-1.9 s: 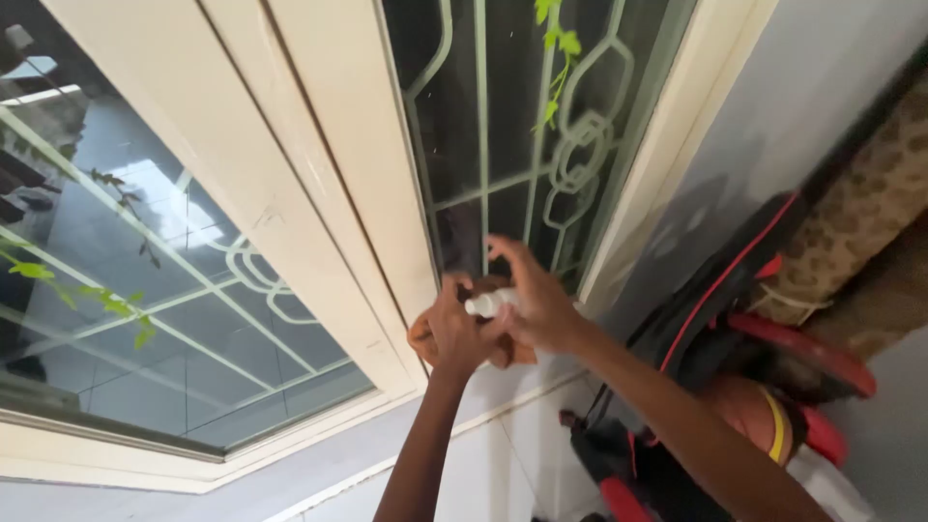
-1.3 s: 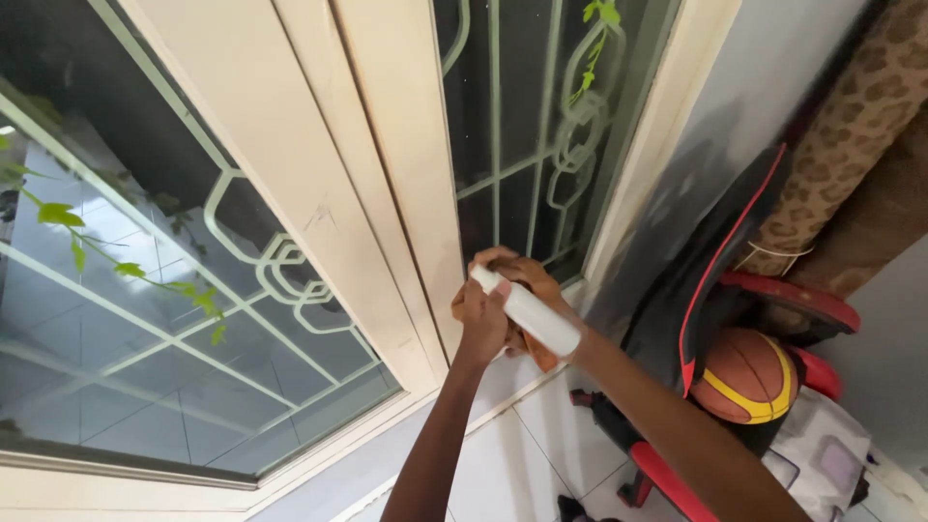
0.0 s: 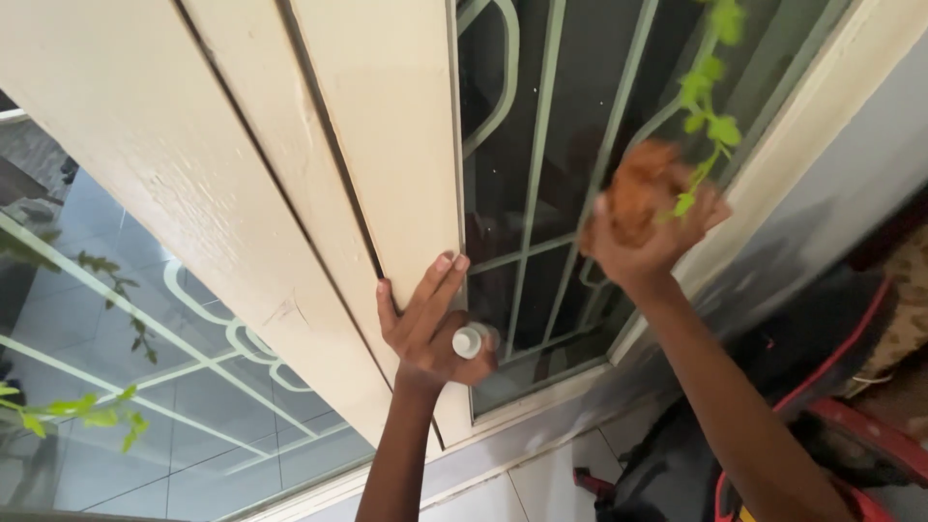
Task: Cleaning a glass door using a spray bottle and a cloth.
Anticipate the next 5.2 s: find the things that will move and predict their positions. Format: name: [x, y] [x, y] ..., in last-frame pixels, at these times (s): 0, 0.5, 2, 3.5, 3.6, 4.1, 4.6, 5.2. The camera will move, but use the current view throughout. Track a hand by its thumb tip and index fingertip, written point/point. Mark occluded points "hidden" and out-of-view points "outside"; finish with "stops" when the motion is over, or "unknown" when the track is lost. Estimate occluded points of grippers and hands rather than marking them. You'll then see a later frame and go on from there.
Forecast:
white spray bottle: [468, 342] [471, 340] [477, 342] [520, 400] [513, 408] [533, 433] [629, 327] [889, 26]
orange cloth: [641, 200] [527, 275] [559, 255] [519, 314] [507, 329] [525, 392] [610, 306] [697, 124]
left hand: [481, 321]/[462, 327] [485, 321]/[464, 321] [495, 323]/[471, 330] [538, 397]/[516, 339] [528, 403]/[519, 345] [490, 432]/[516, 400] [618, 365]/[595, 306] [701, 167]/[737, 136]
right hand: [603, 203]/[644, 182] [489, 296]/[505, 280] [517, 258]/[551, 244] [529, 314]/[520, 293] [521, 340]/[511, 302] [509, 463]/[553, 377] [615, 327]/[613, 293] [857, 6]/[849, 12]

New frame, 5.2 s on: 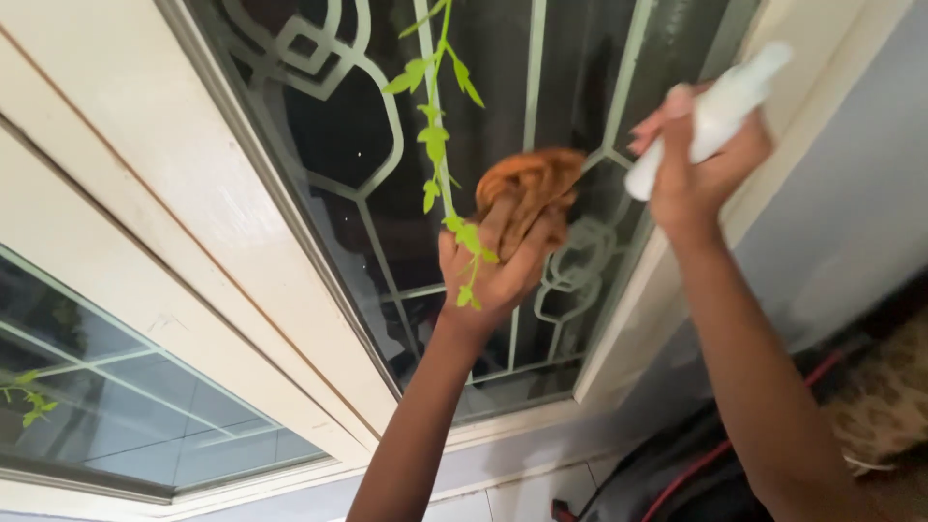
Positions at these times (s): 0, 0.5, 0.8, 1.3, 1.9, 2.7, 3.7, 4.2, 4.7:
white spray bottle: [710, 120] [664, 128] [661, 159] [633, 198] [626, 206] [655, 215] [694, 217] [700, 220] [701, 215]
orange cloth: [525, 196] [542, 237] [541, 162] [536, 164] [517, 139] [528, 89] [578, 221] [596, 19] [565, 289]
left hand: [537, 236]/[552, 213] [562, 267]/[553, 248] [569, 195]/[552, 170] [566, 202]/[538, 182] [568, 175]/[481, 130] [553, 118]/[536, 89] [586, 266]/[574, 263] [612, 91]/[604, 45] [572, 318]/[571, 304]
right hand: [674, 99]/[680, 102] [621, 118]/[653, 103] [623, 145]/[646, 143] [605, 190]/[637, 194] [601, 200]/[630, 198] [628, 204]/[652, 210] [664, 199]/[682, 211] [669, 199]/[690, 212] [675, 194]/[693, 209]

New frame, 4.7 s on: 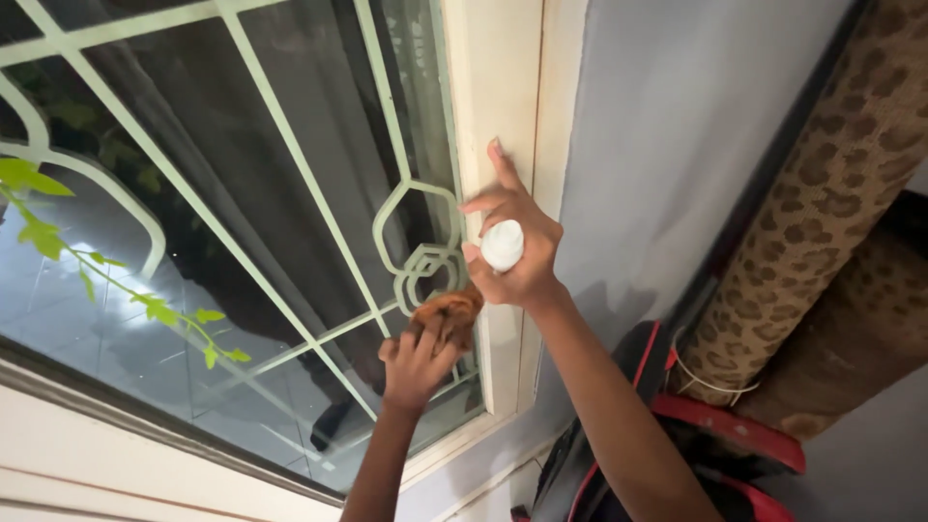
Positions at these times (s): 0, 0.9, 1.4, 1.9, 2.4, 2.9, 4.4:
white spray bottle: [502, 245] [493, 253] [502, 246] [506, 247] [502, 256] [500, 250] [492, 284]
orange cloth: [447, 318] [375, 298] [435, 335] [298, 321] [260, 355] [366, 344] [294, 391]
left hand: [461, 344]/[454, 332] [404, 310]/[396, 303] [441, 356]/[435, 353] [328, 338]/[296, 338] [310, 359]/[275, 363] [388, 366]/[361, 384] [314, 397]/[294, 414]
right hand: [470, 233]/[497, 240] [464, 247]/[469, 230] [473, 244]/[477, 227] [477, 246]/[483, 227] [466, 254]/[491, 239] [462, 254]/[495, 245] [457, 288]/[496, 273]

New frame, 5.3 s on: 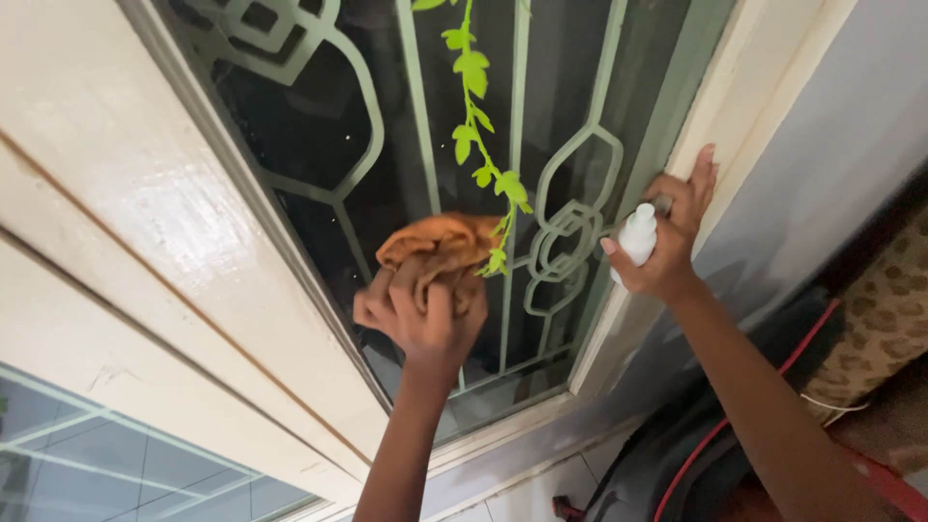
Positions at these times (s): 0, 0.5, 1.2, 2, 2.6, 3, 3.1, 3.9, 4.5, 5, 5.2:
white spray bottle: [637, 238] [664, 247] [668, 253] [592, 298] [405, 423] [374, 443] [328, 415] [327, 361] [326, 361] [330, 368] [330, 368]
orange cloth: [438, 261] [473, 319] [601, 201] [479, 261] [411, 439] [445, 400] [436, 394] [440, 321] [408, 303] [415, 242] [432, 337]
left hand: [470, 277]/[451, 289] [488, 325]/[479, 339] [607, 231]/[607, 229] [496, 283]/[489, 276] [422, 422]/[416, 390] [389, 444]/[386, 377] [357, 426]/[347, 379] [348, 355]/[323, 346] [343, 360]/[321, 342] stops
right hand: [604, 234]/[636, 229] [631, 239]/[653, 235] [635, 254]/[651, 237] [559, 301]/[582, 282] [464, 432]/[428, 360] [456, 407]/[445, 374] [449, 379]/[443, 361] [392, 343]/[409, 343] [360, 321]/[374, 325] [365, 268]/[382, 271] [391, 352]/[398, 351]

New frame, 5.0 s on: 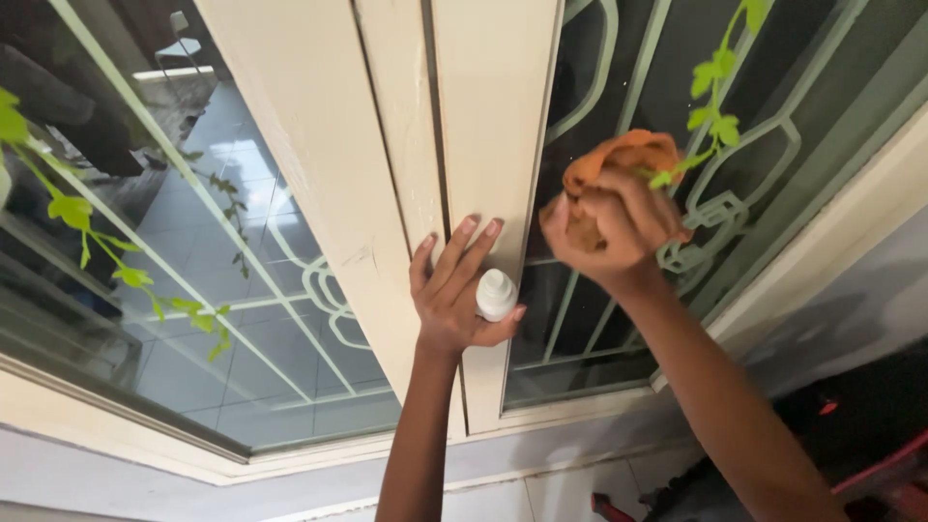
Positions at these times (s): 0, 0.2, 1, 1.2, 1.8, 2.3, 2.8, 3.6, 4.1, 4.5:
orange cloth: [621, 188] [578, 292] [590, 318] [662, 210] [623, 233] [687, 169] [680, 217] [710, 261] [598, 296] [558, 293]
left hand: [519, 294]/[488, 276] [520, 294]/[487, 276] [522, 295]/[490, 279] [520, 296]/[490, 275] [517, 304]/[488, 277] [519, 311]/[490, 280] [518, 307]/[491, 274] [517, 308]/[495, 248] [513, 309]/[494, 247] [520, 316]/[495, 252]
right hand: [558, 205]/[576, 211] [531, 298]/[543, 298] [540, 318]/[552, 309] [611, 239]/[653, 208] [576, 257]/[609, 240] [618, 217]/[646, 202] [628, 248]/[675, 211] [685, 271]/[741, 237] [585, 299]/[595, 286] [540, 298]/[563, 287]

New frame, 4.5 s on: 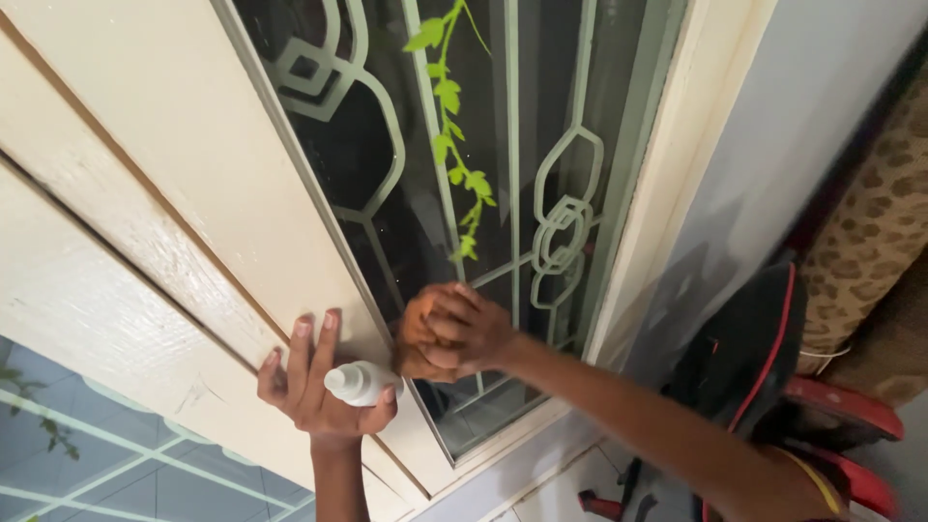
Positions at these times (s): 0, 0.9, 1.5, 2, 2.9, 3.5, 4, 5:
white spray bottle: [358, 383] [396, 434] [427, 437] [439, 418] [513, 303] stops
orange cloth: [438, 334] [459, 352] [470, 342] [503, 382] [558, 246] [602, 187] [599, 200] [598, 197]
left hand: [386, 381]/[346, 327] [415, 434]/[386, 411] [446, 431]/[416, 415] [457, 413]/[424, 403] [532, 297]/[492, 292] [529, 292]/[486, 290] stops
right hand: [427, 343]/[437, 328] [449, 394]/[434, 381] [463, 363]/[469, 340] [484, 408]/[464, 401] [555, 272]/[553, 262] [572, 246]/[590, 207] [572, 235]/[601, 197] [577, 235]/[601, 197]

